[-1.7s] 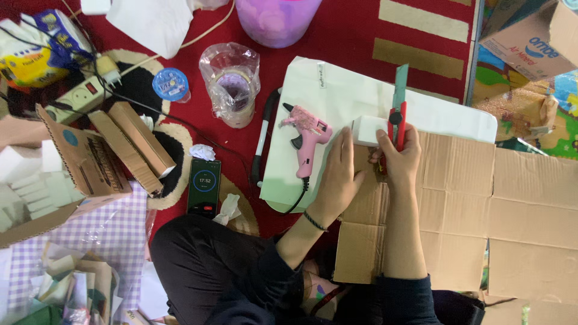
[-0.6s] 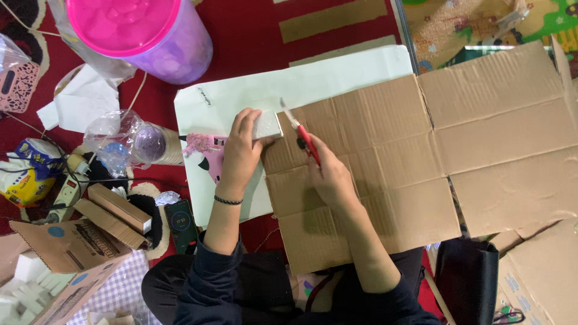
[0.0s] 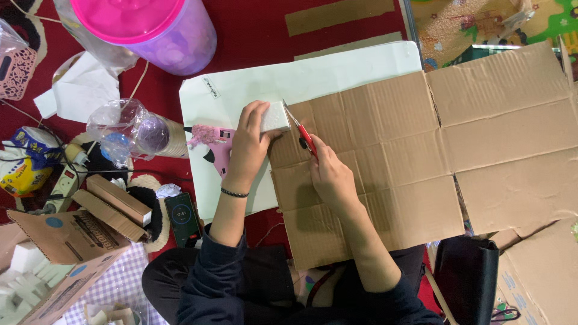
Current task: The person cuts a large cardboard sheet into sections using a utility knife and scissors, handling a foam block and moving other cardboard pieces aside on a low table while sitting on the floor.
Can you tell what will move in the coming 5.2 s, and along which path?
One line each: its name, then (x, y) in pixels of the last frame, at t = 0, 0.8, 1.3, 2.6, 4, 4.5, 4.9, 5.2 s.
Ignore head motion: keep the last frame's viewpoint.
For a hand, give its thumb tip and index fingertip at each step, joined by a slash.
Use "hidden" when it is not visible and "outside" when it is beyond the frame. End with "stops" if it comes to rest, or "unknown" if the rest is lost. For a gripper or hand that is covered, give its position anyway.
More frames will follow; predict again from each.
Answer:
white foam block: (275, 117) (277, 117) (278, 116) (277, 119) (279, 119) (279, 120) (276, 117) (293, 107)
red utility knife: (305, 137) (299, 139) (306, 161) (314, 208) (331, 254) (337, 274) (383, 298) (393, 254)
left hand: (281, 135)/(269, 109) (282, 135)/(272, 110) (275, 132)/(271, 109) (278, 132)/(269, 108) (278, 131)/(270, 105) (278, 131)/(271, 105) (276, 127)/(267, 101) (302, 122)/(290, 88)
right hand: (315, 165)/(311, 142) (309, 172)/(310, 149) (314, 193)/(320, 170) (327, 251)/(320, 206) (344, 307)/(336, 261) (348, 324)/(341, 279) outside/(395, 291) (391, 281)/(392, 252)

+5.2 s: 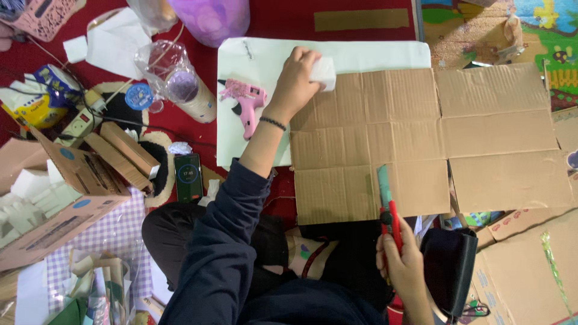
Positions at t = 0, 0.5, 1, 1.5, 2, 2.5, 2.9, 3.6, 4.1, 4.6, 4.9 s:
white foam block: (323, 73) (310, 80) (328, 80) (330, 75) (321, 71) (308, 54) (293, 54) (299, 82) (299, 81) (303, 79) (314, 80)
red utility knife: (390, 217) (379, 214) (371, 216) (368, 214) (393, 187) (376, 174) (378, 175) (375, 175) stops
left hand: (328, 89)/(325, 55) (309, 95)/(309, 66) (330, 95)/(337, 60) (339, 99)/(340, 64) (333, 89)/(322, 59) (299, 52)/(298, 46) (280, 55)/(287, 45) (305, 103)/(302, 66) (296, 100)/(302, 67) (300, 97)/(305, 67) (307, 97)/(322, 54)
right hand: (386, 240)/(389, 216) (379, 240)/(381, 214) (372, 240)/(373, 217) (370, 240)/(371, 217) (384, 207)/(383, 201) (370, 192)/(369, 184) (371, 193)/(373, 182) (368, 193)/(371, 182) stops

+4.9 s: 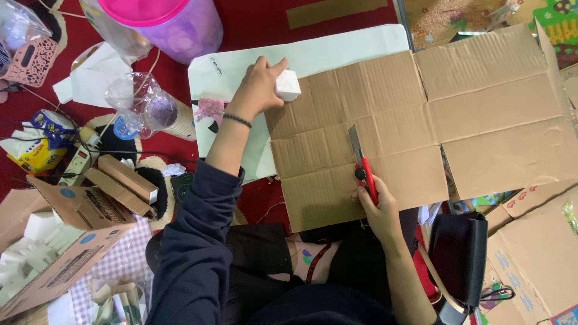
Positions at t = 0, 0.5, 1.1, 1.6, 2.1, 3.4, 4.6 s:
white foam block: (287, 85) (302, 84) (298, 80) (304, 90) (335, 80) (324, 85) (266, 85)
red utility knife: (363, 172) (363, 172) (379, 159) (331, 79) (355, 74) (348, 73) (352, 78)
left hand: (283, 103)/(291, 57) (299, 102)/(301, 72) (307, 98)/(292, 59) (307, 111)/(275, 79) (293, 122)/(261, 96) (336, 109)/(307, 63) (281, 98)/(257, 72)
right hand: (361, 192)/(359, 182) (361, 192)/(357, 181) (371, 176)/(374, 173) (307, 99)/(332, 88) (358, 77)/(346, 86) (356, 77)/(338, 86) (356, 81)/(334, 88)

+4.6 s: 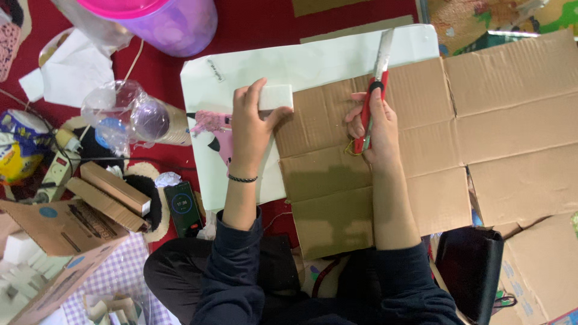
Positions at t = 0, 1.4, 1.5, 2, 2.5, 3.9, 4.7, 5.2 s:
white foam block: (275, 97) (306, 92) (311, 94) (310, 91) stops
red utility knife: (375, 89) (375, 90) (375, 90) (376, 89) (348, 83) (337, 116) (326, 114) (330, 129)
left hand: (294, 114)/(264, 81) (273, 109)/(314, 69) (285, 95)/(326, 64) (300, 107)/(307, 78) (316, 113)/(298, 66) (318, 110)/(309, 75) (309, 109)/(312, 76) (309, 110)/(314, 75)
right hand: (380, 94)/(353, 100) (373, 93)/(350, 101) (372, 93)/(350, 102) (373, 94)/(351, 101) (334, 100)/(331, 92) (339, 139)/(343, 121) (329, 154)/(335, 127) (338, 168)/(341, 143)

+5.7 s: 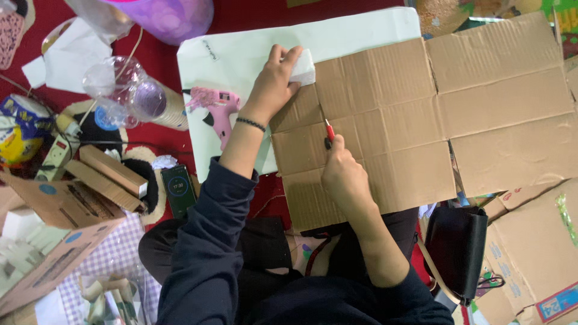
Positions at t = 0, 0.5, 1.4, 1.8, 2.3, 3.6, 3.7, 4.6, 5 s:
white foam block: (303, 68) (303, 68) (305, 67) (306, 67) (307, 67) (324, 65) (330, 66) (335, 66) (335, 66)
red utility knife: (330, 135) (335, 151) (350, 203) (356, 223) (397, 241) (361, 120) (362, 120) (357, 112) (354, 91)
left hand: (301, 86)/(306, 51) (300, 83)/(305, 49) (299, 84)/(306, 49) (299, 82)/(308, 47) (301, 84)/(308, 49) (302, 68)/(342, 33) (315, 80)/(345, 23) (329, 81)/(343, 50) (331, 81)/(342, 50)
right hand: (339, 169)/(337, 146) (343, 181)/(342, 168) (352, 231)/(355, 212) (358, 251)/(364, 233) (395, 269)/(400, 239) (351, 143)/(355, 137) (352, 144)/(356, 139) (355, 127)/(353, 135) (353, 106)/(358, 117)

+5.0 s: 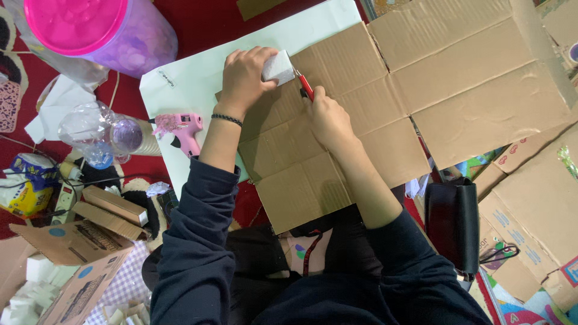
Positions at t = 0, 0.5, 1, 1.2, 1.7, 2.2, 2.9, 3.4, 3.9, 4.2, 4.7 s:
red utility knife: (305, 88) (301, 87) (312, 107) (316, 117) (324, 131) (333, 151) (359, 198) (372, 225) (366, 210) (364, 213) (378, 237)
right hand: (307, 102)/(316, 111) (315, 113)/(311, 109) (318, 128)/(323, 131) (316, 135)/(327, 141) (325, 149)/(337, 154) (332, 170)/(345, 174) (359, 221)/(369, 217) (373, 249)/(382, 248) (365, 233)/(372, 226) (365, 236)/(373, 234) (379, 262)/(389, 258)

